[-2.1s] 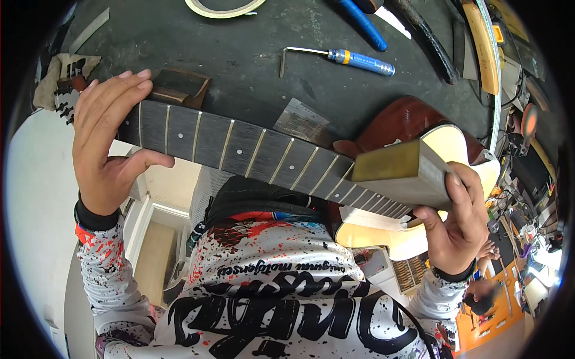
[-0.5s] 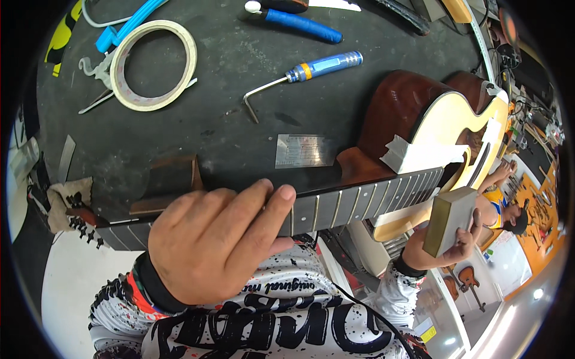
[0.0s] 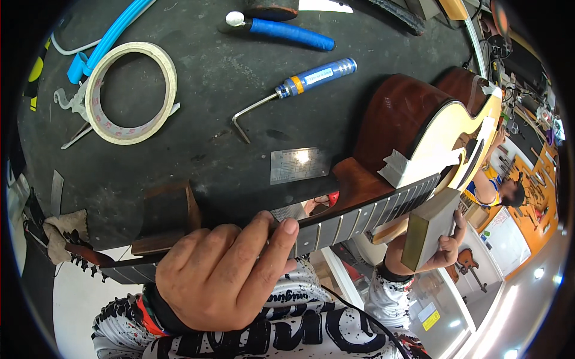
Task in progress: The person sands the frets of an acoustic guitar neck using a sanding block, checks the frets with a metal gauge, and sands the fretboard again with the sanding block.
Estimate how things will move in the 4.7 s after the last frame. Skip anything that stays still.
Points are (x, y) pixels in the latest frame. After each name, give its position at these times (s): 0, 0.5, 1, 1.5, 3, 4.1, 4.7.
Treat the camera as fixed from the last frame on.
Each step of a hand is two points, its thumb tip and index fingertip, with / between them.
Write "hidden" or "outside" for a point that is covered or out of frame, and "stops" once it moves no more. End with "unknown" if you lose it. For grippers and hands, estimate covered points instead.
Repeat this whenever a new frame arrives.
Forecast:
rectangular sanding block: (430, 228) (411, 219) (409, 217) (510, 47) hidden (480, 48) (480, 48)
thin metal blade with a hole: (324, 5) (324, 5) (324, 5) (324, 5) (324, 5) hidden (322, 199)
left hand: (291, 260)/(287, 216) (291, 261)/(287, 216) (277, 258)/(292, 214) (283, 240)/(310, 194) (336, 192)/(293, 101) unknown
right hand: (415, 216)/(439, 233) (393, 222)/(432, 222) (391, 231)/(436, 202) (456, 45)/(482, 8) (316, 2)/outside outside (380, 177)/(376, 164)

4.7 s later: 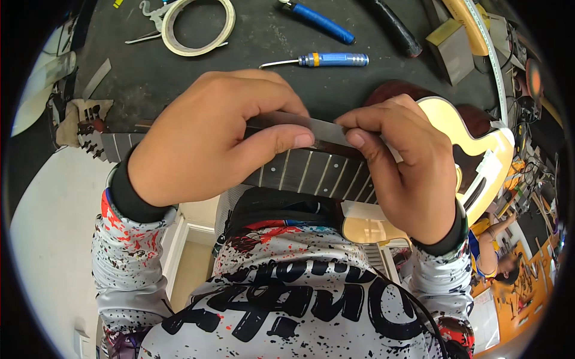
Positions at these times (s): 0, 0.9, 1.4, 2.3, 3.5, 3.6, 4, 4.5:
thin metal blade with a hole: (299, 126) (354, 140) (354, 144) (349, 147) (345, 149) stops
left hand: (294, 139)/(294, 114) (329, 145)/(317, 142) (330, 148)/(316, 145) (330, 153)/(313, 148) stops
right hand: (355, 133)/(352, 120) (397, 158)/(391, 139) (401, 163)/(392, 143) (395, 167)/(385, 146) stops

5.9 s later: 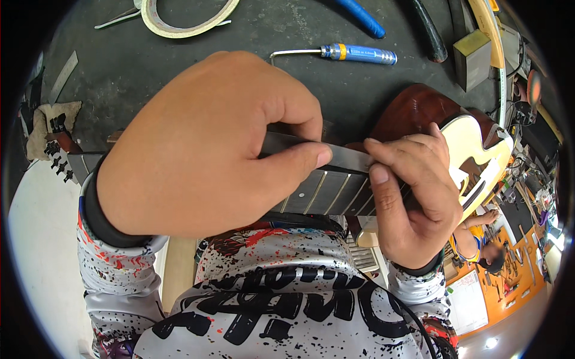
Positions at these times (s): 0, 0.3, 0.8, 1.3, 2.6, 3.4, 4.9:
left hand: (300, 153)/(279, 150) (314, 157)/(299, 148) (348, 160)/(328, 153) (338, 158)/(318, 155) (334, 153)/(307, 154) (334, 155)/(310, 154) (326, 152)/(299, 157)

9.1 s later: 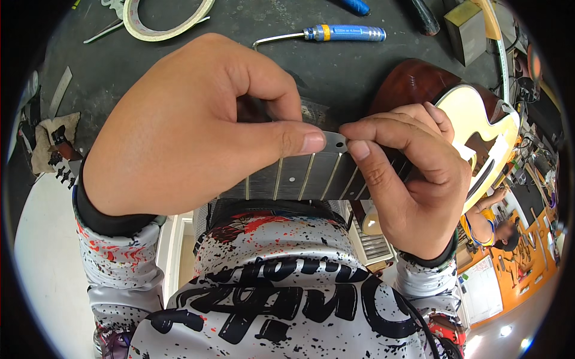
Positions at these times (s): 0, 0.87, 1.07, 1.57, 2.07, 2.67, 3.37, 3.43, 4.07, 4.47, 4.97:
rectangular sanding block: (466, 32) (466, 32) (466, 32) (466, 32) (466, 32) (466, 32) (466, 32) (466, 32) (466, 32) (466, 32) (522, 61)
thin metal blade with a hole: (287, 134) (293, 131) (294, 131) (296, 132) (295, 131) (295, 130) (295, 130) (295, 130) (308, 64) outside outside
left hand: (296, 141)/(274, 147) (297, 138)/(279, 142) (298, 139)/(278, 142) (301, 139)/(275, 143) (303, 138)/(277, 143) (302, 137)/(275, 143) (300, 137)/(274, 144) (301, 138)/(274, 144) (305, 75)/(284, 85) outside (98, 89)/(76, 71)
right hand: (357, 143)/(356, 134) (361, 138)/(361, 130) (363, 139)/(361, 132) (364, 137)/(363, 132) (364, 136)/(364, 130) (364, 136)/(363, 129) (361, 137)/(363, 129) (361, 137)/(363, 129) (460, 118)/(462, 79) (508, 90)/(522, 78) (464, 33)/outside

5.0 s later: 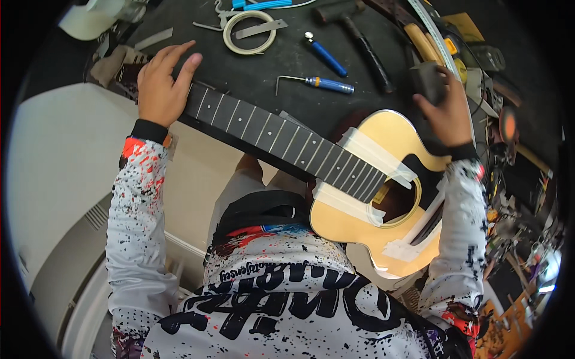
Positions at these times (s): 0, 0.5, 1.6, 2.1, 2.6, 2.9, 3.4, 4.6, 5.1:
rectangular sanding block: (429, 83) (344, 151) (287, 136) (428, 195) (368, 241) (341, 259) (342, 227) (317, 187) (309, 176)
left hand: (197, 55)/(190, 36) (197, 57)/(192, 40) (201, 56)/(197, 40) (222, 72)/(220, 43) (277, 157)/(324, 139) (271, 140)/(313, 126) (267, 142)/(309, 136) (231, 139)/(263, 120) (231, 139)/(259, 119)
right hand: (419, 96)/(434, 65) (348, 186)/(342, 131) (300, 169)/(294, 109) (442, 219)/(433, 190) (360, 265)/(372, 238) (326, 275)/(342, 257) (313, 230)/(358, 217) (303, 187)/(327, 161) (287, 178)/(311, 152)

